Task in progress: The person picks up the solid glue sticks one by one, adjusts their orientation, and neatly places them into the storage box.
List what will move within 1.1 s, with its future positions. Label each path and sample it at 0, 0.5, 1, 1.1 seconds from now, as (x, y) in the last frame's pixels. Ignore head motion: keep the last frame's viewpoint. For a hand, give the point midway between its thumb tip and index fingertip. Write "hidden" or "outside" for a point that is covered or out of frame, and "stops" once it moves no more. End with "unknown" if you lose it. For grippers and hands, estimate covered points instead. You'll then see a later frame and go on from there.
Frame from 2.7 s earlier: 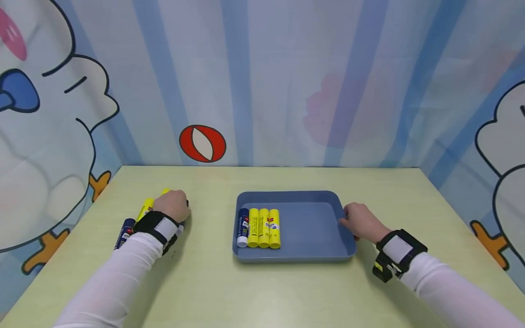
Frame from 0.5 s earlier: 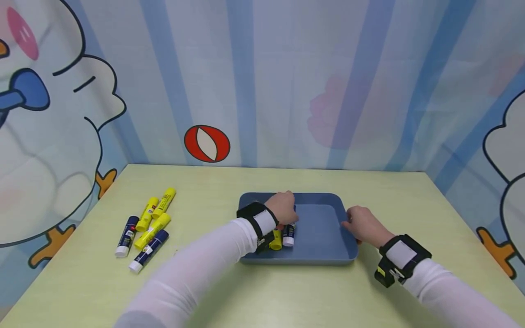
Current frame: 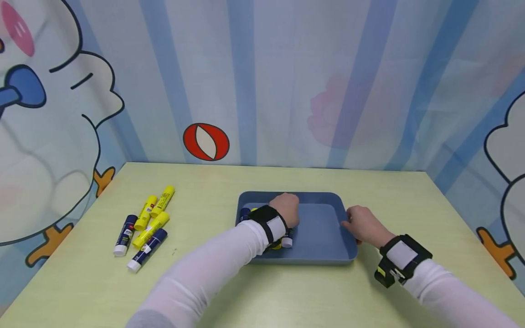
left hand: (291, 211) (290, 210) (282, 202) unknown

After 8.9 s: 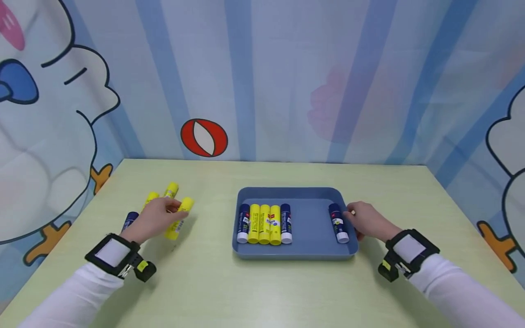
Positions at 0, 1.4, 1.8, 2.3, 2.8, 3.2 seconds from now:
yellow glue stick: (180, 218) (317, 217) (324, 221) (327, 224) (330, 226) hidden
left hand: (192, 206) (313, 200) (318, 204) stops

